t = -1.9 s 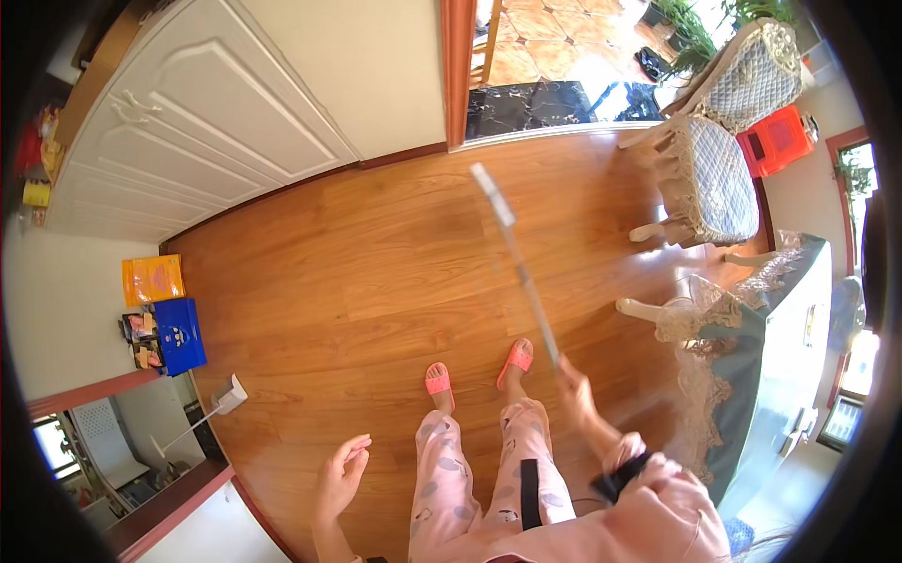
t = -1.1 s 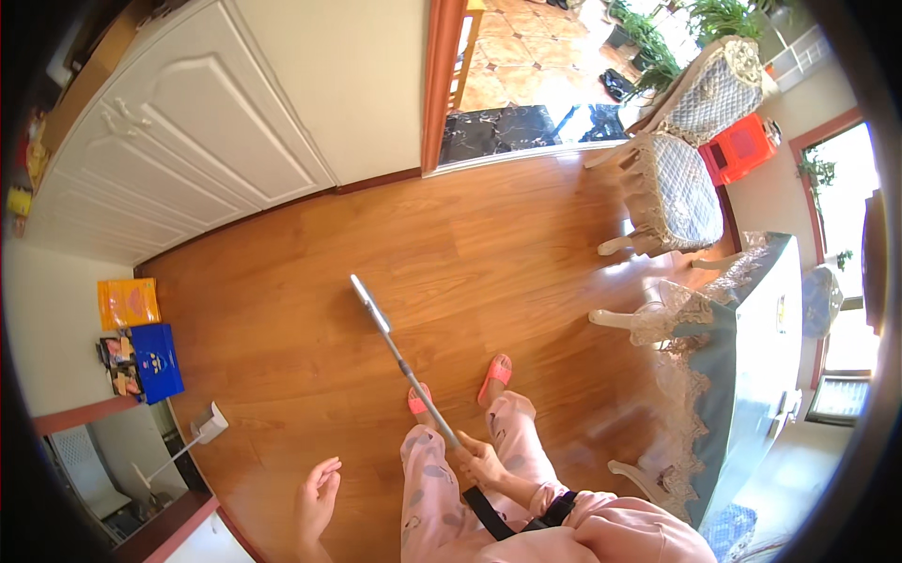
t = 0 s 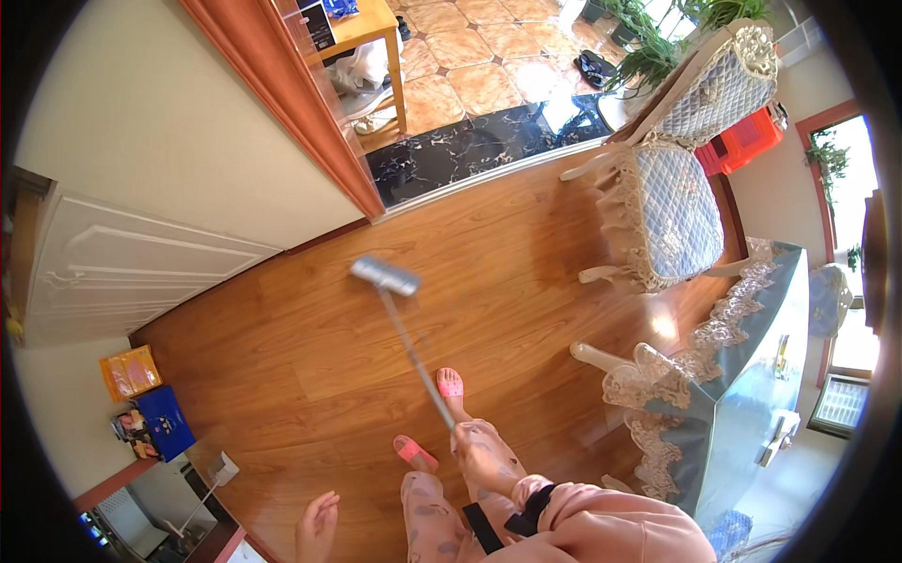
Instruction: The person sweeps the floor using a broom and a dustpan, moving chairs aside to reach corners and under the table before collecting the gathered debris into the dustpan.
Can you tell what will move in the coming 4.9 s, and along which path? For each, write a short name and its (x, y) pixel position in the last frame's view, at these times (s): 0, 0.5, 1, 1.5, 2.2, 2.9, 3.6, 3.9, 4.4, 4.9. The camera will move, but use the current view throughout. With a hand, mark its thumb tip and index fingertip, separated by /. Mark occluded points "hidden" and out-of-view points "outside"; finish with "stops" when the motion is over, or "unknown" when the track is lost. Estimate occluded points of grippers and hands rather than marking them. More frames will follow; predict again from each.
gray long-handled broom: (410, 348) (475, 362) (583, 267) (401, 402) (307, 350) (326, 486) (364, 484) (333, 470) (336, 390) (318, 513)
left hand: (334, 513)/(333, 497) (334, 517)/(333, 501) (331, 526)/(328, 510) (330, 525)/(330, 512) outside outside outside outside outside outside
right hand: (457, 447)/(458, 423) (540, 461)/(537, 439) (581, 297)/(576, 307) (456, 481)/(457, 462) (361, 377)/(371, 388) (407, 522)/(403, 516) (423, 508)/(426, 506) (397, 512)/(396, 512) (369, 425)/(373, 431) outside/(368, 553)

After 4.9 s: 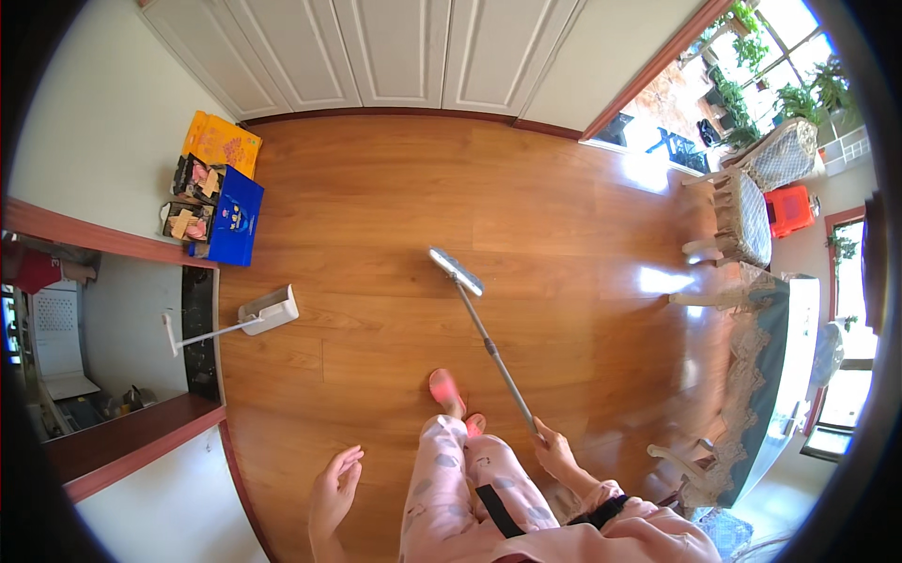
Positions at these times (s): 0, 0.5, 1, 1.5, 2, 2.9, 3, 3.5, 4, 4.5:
gray long-handled broom: (490, 346) (585, 344) (453, 378) (505, 409) (425, 377) (391, 391) (420, 411) (397, 425) (393, 398) (387, 343)
left hand: (359, 460)/(358, 445) (357, 501)/(356, 486) (303, 472)/(307, 457) (244, 443)/(250, 431) (238, 432)/(245, 419) (247, 439)/(254, 426) (249, 438)/(255, 426) (266, 484)/(270, 471) (257, 498)/(262, 484) (233, 429)/(239, 418)
right hand: (538, 434)/(541, 411) (581, 402)/(577, 400) (445, 458)/(446, 447) (479, 451)/(475, 456) (421, 455)/(415, 463) (396, 486)/(405, 469) (419, 499)/(426, 485) (377, 492)/(378, 479) (408, 472)/(408, 459) (393, 420)/(400, 412)

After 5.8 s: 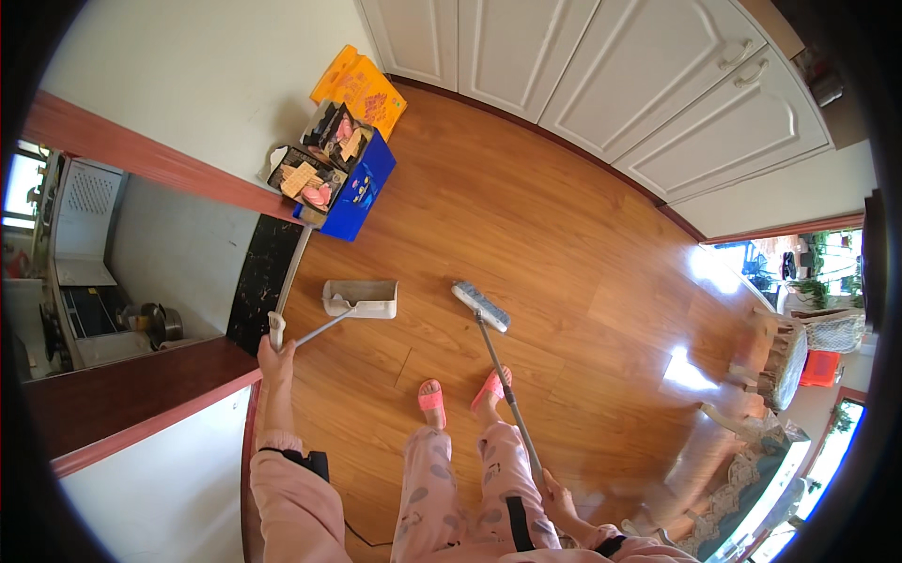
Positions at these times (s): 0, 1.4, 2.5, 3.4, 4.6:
gray long-handled broom: (509, 394) (459, 352) (558, 340) (497, 439) (511, 471)
white long-handled dustpan: (357, 301) (357, 382) (451, 378) (447, 384) (427, 402)
left hand: (292, 337)/(277, 333) (289, 490)/(284, 503) (446, 439)/(438, 440) (450, 453)/(442, 455) (417, 478)/(416, 475)
right hand: (541, 484)/(546, 467) (554, 393)/(543, 377) (585, 404)/(583, 416) (542, 502)/(538, 498) (519, 536)/(521, 526)

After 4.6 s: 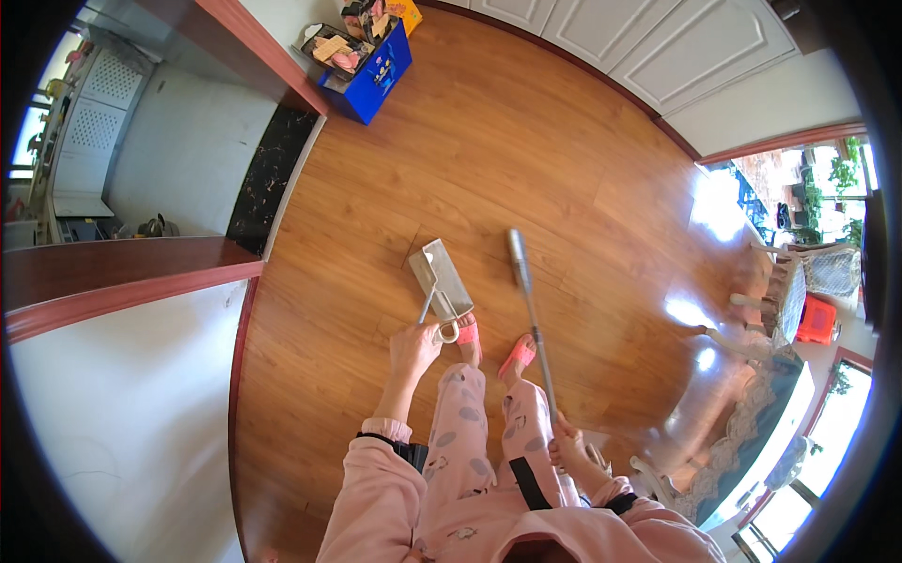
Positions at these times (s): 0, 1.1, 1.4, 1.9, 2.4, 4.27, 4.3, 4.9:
gray long-handled broom: (537, 334) (484, 353) (542, 341) (652, 397) (677, 409) (747, 346) (749, 343) (770, 309)
white long-handled dustpan: (438, 281) (413, 307) (421, 315) (485, 321) (597, 286) (802, 246) (802, 246) hidden
left hand: (435, 331)/(434, 327) (414, 348)/(405, 344) (418, 356)/(407, 350) (443, 321)/(426, 314) (551, 240)/(545, 229) (819, 243)/(815, 238) (823, 247)/(820, 242) (822, 209)/(819, 208)
right hand: (553, 419)/(552, 410) (553, 425)/(551, 406) (593, 418)/(586, 411) (641, 439)/(635, 453) (658, 435)/(648, 444) (735, 371)/(730, 371) (738, 369)/(732, 368) (761, 328)/(760, 329)

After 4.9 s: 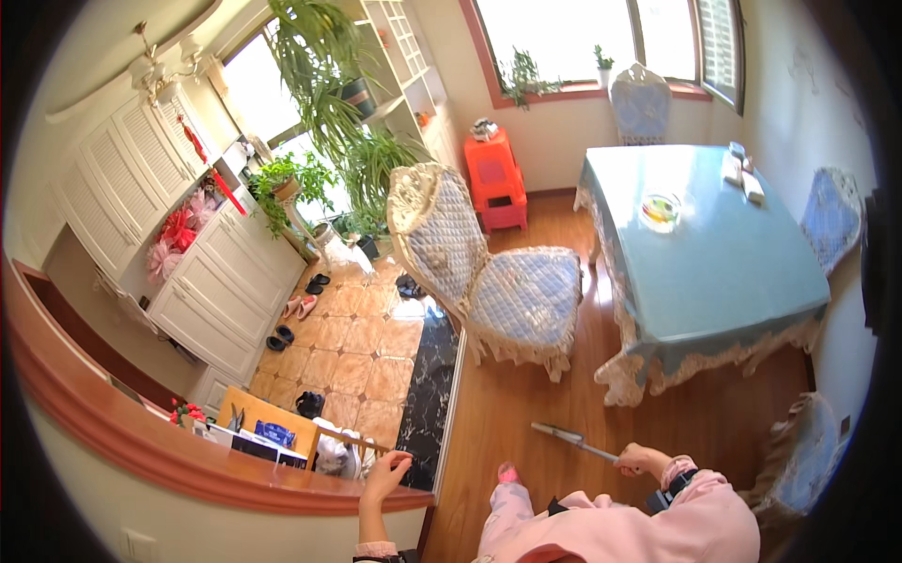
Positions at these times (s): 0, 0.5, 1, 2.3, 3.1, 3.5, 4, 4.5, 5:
gray long-handled broom: (582, 445) (570, 415) (561, 397) (571, 385) (555, 359) (539, 352) (521, 328) (527, 327) (576, 295)
ornate chair with blue quilted cushions: (496, 287) (496, 287) (496, 287) (447, 356) (381, 399) (373, 397) (357, 386) (349, 384) (349, 384)
left hand: (409, 457)/(408, 453) (397, 337)/(400, 334) (384, 220)/(382, 214) (324, 295)/(312, 289) (256, 394)/(251, 403) (266, 387)/(265, 393) (236, 344)/(221, 345) (285, 330)/(278, 310) (374, 289)/(374, 277)
right hand: (614, 464)/(617, 466) (597, 441)/(600, 448) (576, 425)/(582, 426) (590, 402)/(592, 405) (570, 384)/(572, 386) (549, 380)/(549, 382) (531, 363)/(530, 365) (533, 354)/(533, 355) (575, 324)/(573, 327)

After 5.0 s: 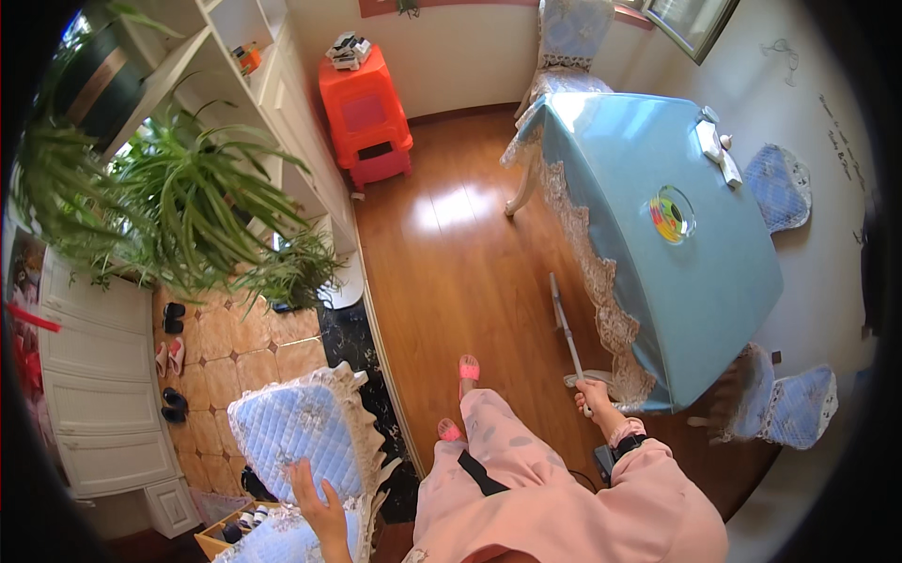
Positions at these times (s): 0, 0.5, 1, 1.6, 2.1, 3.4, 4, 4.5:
gray long-handled broom: (568, 334) (559, 259) (562, 258) (598, 202) (576, 211) (540, 276) (516, 329) (502, 336)
left hand: (322, 482)/(303, 459) (385, 421)/(381, 411) (385, 398)/(386, 394) (409, 344)/(404, 348) (401, 345)/(397, 345) (350, 358)/(351, 353) (388, 354)/(389, 346) (368, 340)/(371, 331)
right hand: (578, 378)/(576, 381) (562, 306)/(561, 307) (563, 303)/(566, 303) (605, 217)/(604, 218) (584, 235)/(582, 241) (567, 337)/(569, 330) (559, 394)/(557, 388) (531, 402)/(526, 396)

